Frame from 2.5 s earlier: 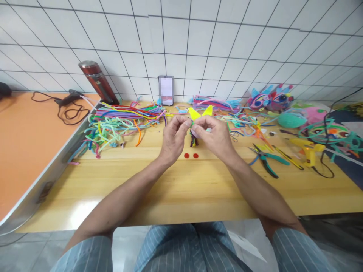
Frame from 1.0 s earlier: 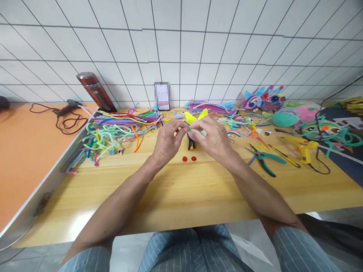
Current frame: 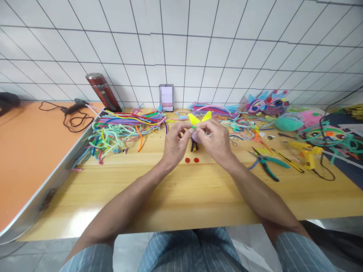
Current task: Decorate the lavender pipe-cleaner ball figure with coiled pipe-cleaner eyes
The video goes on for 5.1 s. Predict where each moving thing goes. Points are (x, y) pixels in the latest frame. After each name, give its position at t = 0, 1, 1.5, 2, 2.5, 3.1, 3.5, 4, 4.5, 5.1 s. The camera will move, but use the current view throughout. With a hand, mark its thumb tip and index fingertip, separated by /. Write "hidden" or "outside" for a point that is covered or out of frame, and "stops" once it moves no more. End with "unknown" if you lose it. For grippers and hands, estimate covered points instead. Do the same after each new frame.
right hand: (196, 129)/(194, 131) (200, 129)/(196, 133) (192, 131)/(189, 132) (197, 129)/(191, 129) (194, 130)/(187, 130) (196, 131)/(191, 130) (194, 131)/(192, 125) (199, 128)/(193, 126) stops

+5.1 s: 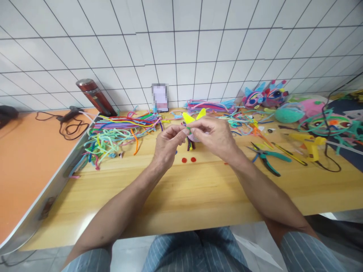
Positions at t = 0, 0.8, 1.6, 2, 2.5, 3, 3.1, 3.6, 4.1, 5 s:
green pipe-cleaner coil: (188, 131) (189, 130) (190, 130) (194, 135) (210, 147) (214, 162) (218, 164) (219, 163) (208, 165) (207, 166)
yellow hot glue gun: (310, 142) (310, 142) (310, 142) (310, 142) (310, 142) (310, 142) (310, 142) (310, 142) (310, 140) (233, 149)
left hand: (189, 129)/(186, 132) (190, 131)/(185, 133) (192, 132)/(189, 134) (198, 138)/(188, 130) (213, 152)/(207, 151) (219, 165)/(212, 164) (221, 167)/(213, 165) (219, 163)/(212, 166) (210, 165)/(204, 167) (205, 166)/(205, 168)
right hand: (192, 128)/(185, 128) (193, 130)/(186, 130) (191, 133)/(187, 128) (196, 138)/(191, 134) (211, 148)/(209, 146) (217, 161)/(215, 161) (220, 161)/(217, 162) (297, 155)/(305, 157) (300, 144)/(305, 146) (235, 157)/(235, 158)

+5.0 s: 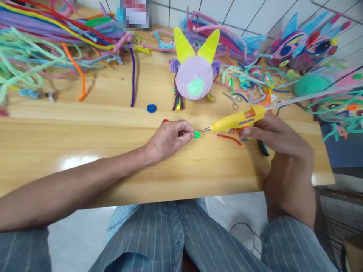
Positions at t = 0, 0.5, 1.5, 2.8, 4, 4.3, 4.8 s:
yellow hot glue gun: (241, 120) (234, 123) (234, 123) (237, 123) (280, 106) outside (324, 127)
right hand: (240, 132)/(236, 131) (234, 133)/(226, 129) (233, 133)/(227, 130) (235, 132)/(230, 129) (276, 117)/(264, 118) (352, 120)/(351, 118) (312, 131)/(316, 138)

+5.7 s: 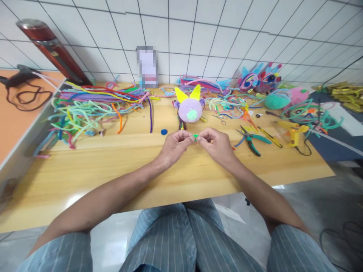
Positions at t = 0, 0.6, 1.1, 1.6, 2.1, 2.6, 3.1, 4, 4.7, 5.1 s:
green pipe-cleaner coil: (196, 137) (192, 131) (187, 140) (187, 143) (188, 138) (186, 139) (183, 138) (179, 132) (184, 138) (184, 139)
blue pipe-cleaner coil: (164, 132) (164, 132) (164, 132) (164, 132) (166, 132) (167, 132) (182, 134) (179, 129) (183, 135) (184, 136)
left hand: (201, 137)/(192, 141) (196, 131)/(189, 136) (189, 139)/(184, 143) (188, 139)/(184, 144) (176, 134)/(176, 130) (168, 134)/(167, 134) (187, 139)/(181, 138) (183, 133)/(177, 132) (186, 140)/(182, 139) (187, 141)/(183, 140)
right hand: (198, 138)/(199, 141) (191, 134)/(194, 137) (188, 140)/(188, 144) (189, 141)/(189, 144) (190, 137)/(192, 141) (188, 137)/(190, 141) (185, 137)/(187, 140) (188, 134)/(189, 134) (185, 139)/(186, 140) (185, 139)/(186, 139)

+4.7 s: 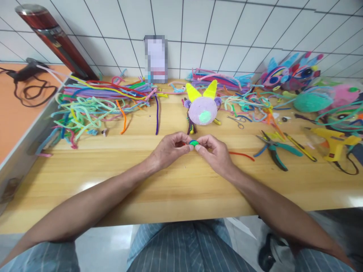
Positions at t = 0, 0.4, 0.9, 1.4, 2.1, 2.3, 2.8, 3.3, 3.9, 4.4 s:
green pipe-cleaner coil: (193, 144) (194, 144) (195, 145) (195, 147) (203, 141) (202, 149) stops
blue pipe-cleaner coil: (193, 141) (194, 142) (195, 143) (195, 144) (185, 142) (184, 152) hidden hidden (179, 151) (179, 151)
left hand: (197, 148)/(192, 145) (197, 150)/(193, 146) (198, 151)/(193, 147) (197, 146)/(193, 146) (187, 138)/(184, 140) (185, 147)/(185, 151) (186, 147)/(186, 151) (188, 153)/(183, 159) (186, 167)/(184, 169) (199, 180)/(199, 171)
right hand: (194, 146)/(196, 146) (195, 146)/(196, 146) (197, 146)/(198, 142) (197, 147)/(196, 145) (205, 140)/(204, 140) (204, 146)/(203, 148) (209, 141)/(213, 149) (258, 147)/(262, 157) (294, 162)/(295, 164) (315, 144)/(328, 146)

